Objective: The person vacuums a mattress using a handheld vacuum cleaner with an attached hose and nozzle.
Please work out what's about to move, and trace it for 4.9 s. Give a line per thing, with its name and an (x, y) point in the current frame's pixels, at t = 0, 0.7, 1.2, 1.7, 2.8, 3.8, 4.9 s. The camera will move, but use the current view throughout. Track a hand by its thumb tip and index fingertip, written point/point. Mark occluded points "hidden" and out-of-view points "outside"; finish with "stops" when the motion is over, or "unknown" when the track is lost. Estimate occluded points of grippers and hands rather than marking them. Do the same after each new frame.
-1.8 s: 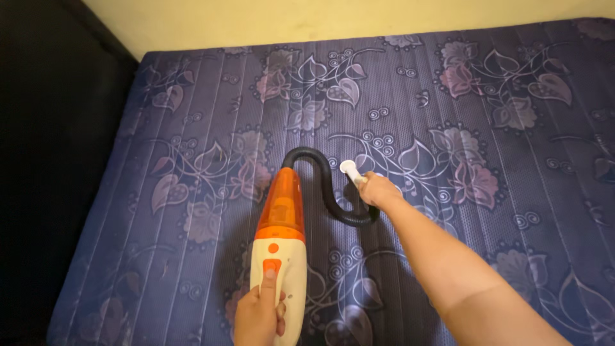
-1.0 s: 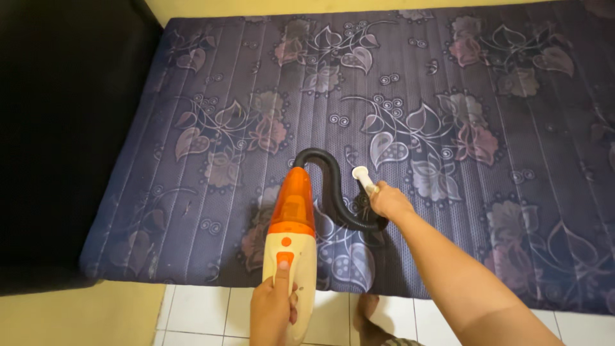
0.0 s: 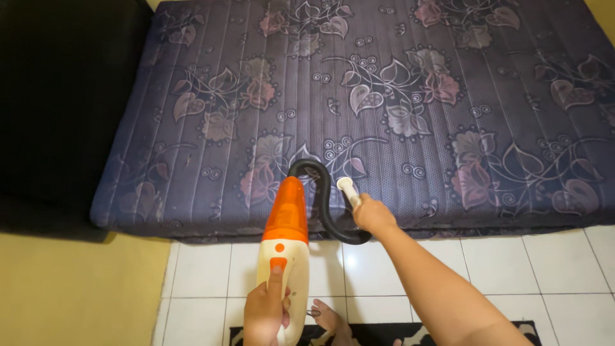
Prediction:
orange and white handheld vacuum with hose and nozzle: (285, 235) (307, 279) (307, 260) (295, 219) (298, 150) (300, 104) (300, 72)
left hand: (275, 266)/(288, 293) (301, 320)/outside (298, 298)/(311, 328) (283, 245)/(294, 274) (293, 166)/(306, 189) (298, 114)/(307, 137) (291, 93)/(300, 111)
right hand: (357, 203)/(362, 198) (376, 245)/(378, 235) (379, 242)/(384, 226) (362, 214)/(368, 204) (360, 132)/(367, 126) (360, 76)/(367, 71) (360, 6)/(366, 6)

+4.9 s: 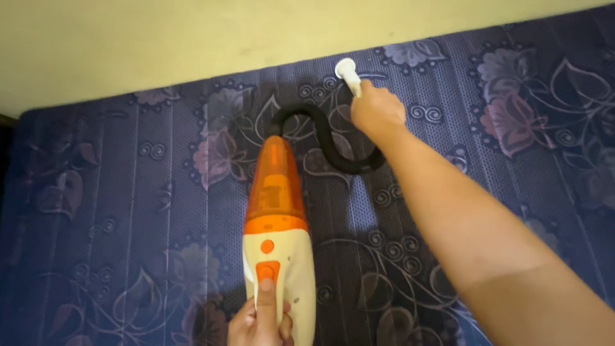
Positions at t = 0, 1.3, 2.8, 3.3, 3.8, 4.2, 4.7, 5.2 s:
orange and white handheld vacuum with hose and nozzle: (276, 227) (291, 251) outside outside outside outside outside outside
left hand: (265, 277)/(284, 305) (285, 312)/(303, 333) outside outside outside outside outside outside
right hand: (357, 97)/(365, 92) (373, 121)/(386, 113) (397, 273)/(403, 258) (416, 324)/(418, 301) outside outside outside outside

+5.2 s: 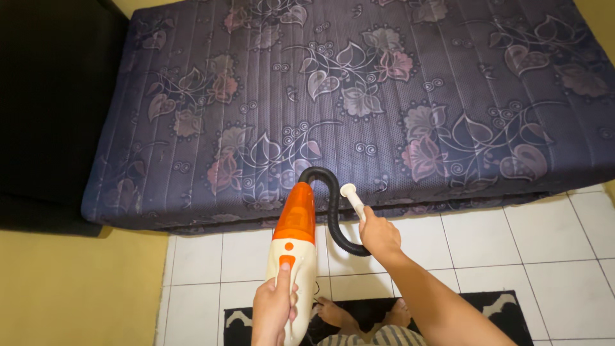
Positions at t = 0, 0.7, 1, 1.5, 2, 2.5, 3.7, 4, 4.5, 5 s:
orange and white handheld vacuum with hose and nozzle: (293, 236) (278, 206) (274, 184) (273, 136) (282, 105) (283, 94) (286, 41) (284, 47) (281, 66) (284, 85)
left hand: (284, 263)/(296, 290) (265, 226)/(278, 255) (263, 199)/(274, 226) (264, 144)/(276, 164) (273, 112)/(286, 132) (275, 102)/(284, 124) (277, 68)/(285, 86) (275, 72)/(283, 88) (274, 95)/(281, 109) (278, 111)/(286, 127)
right hand: (362, 221)/(366, 210) (348, 191)/(356, 181) (344, 164)/(351, 155) (337, 117)/(344, 114) (339, 90)/(346, 82) (340, 66)/(347, 60) outside outside outside (333, 18)/(348, 26)

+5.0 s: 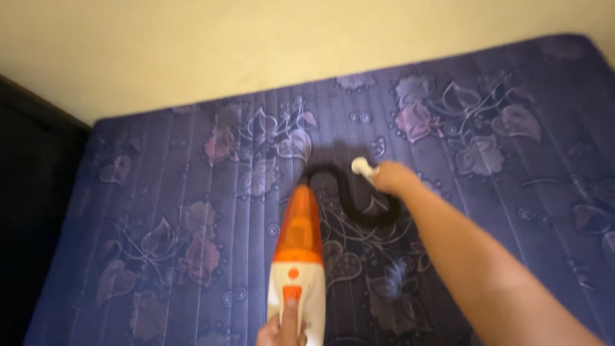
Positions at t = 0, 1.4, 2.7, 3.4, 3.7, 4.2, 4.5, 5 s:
orange and white handheld vacuum with hose and nozzle: (297, 258) outside outside outside outside (326, 275) (319, 252) (311, 211)
left hand: (289, 301)/(300, 322) outside outside outside outside (331, 324)/outside (322, 290)/(335, 321) (309, 243)/(321, 266)
right hand: (363, 169)/(381, 173) (408, 313)/(412, 300) outside outside/(430, 325) (410, 302)/(414, 283) (391, 224)/(397, 215) (391, 195)/(399, 182) (376, 148)/(383, 139)

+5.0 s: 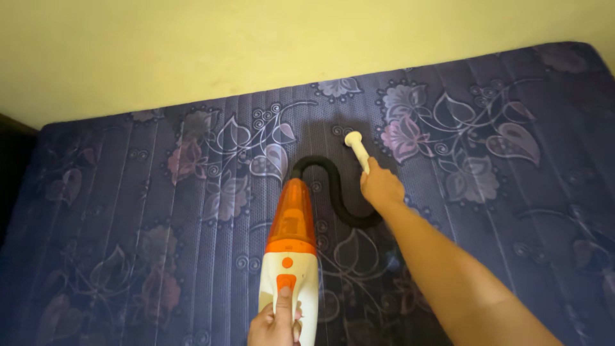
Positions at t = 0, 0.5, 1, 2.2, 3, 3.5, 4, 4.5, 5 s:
orange and white handheld vacuum with hose and nozzle: (290, 248) (292, 227) (300, 221) (298, 288) outside outside outside outside outside
left hand: (285, 290)/(299, 316) (283, 271)/(295, 287) (288, 270)/(301, 283) (295, 344)/outside outside outside outside outside outside
right hand: (364, 175)/(372, 165) (358, 128)/(366, 122) (375, 85)/(382, 82) (389, 210)/(396, 204) (398, 297)/(401, 286) outside outside outside outside

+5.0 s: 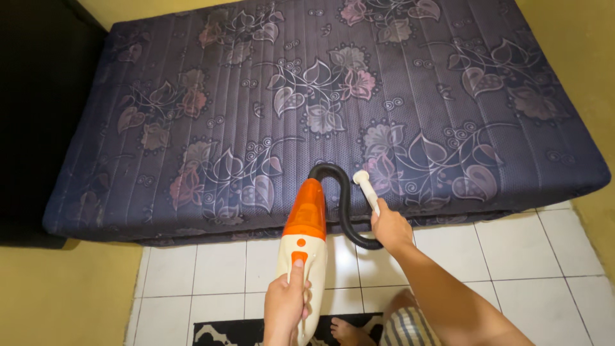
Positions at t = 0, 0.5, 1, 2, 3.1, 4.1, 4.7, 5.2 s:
orange and white handheld vacuum with hose and nozzle: (304, 233) (296, 181) (294, 143) (294, 71) (297, 61) (294, 58) (286, 96) (294, 117)
left hand: (297, 260)/(309, 288) (293, 196)/(304, 221) (290, 156)/(302, 178) (289, 74)/(299, 93) (291, 80)/(299, 98) (290, 70)/(300, 91) (283, 106)/(294, 126) (289, 124)/(301, 143)
right hand: (374, 215)/(380, 201) (358, 155)/(364, 145) (347, 117)/(354, 109) (348, 35)/(355, 29) outside outside (351, 39)/(358, 42) (355, 80)/(359, 83)

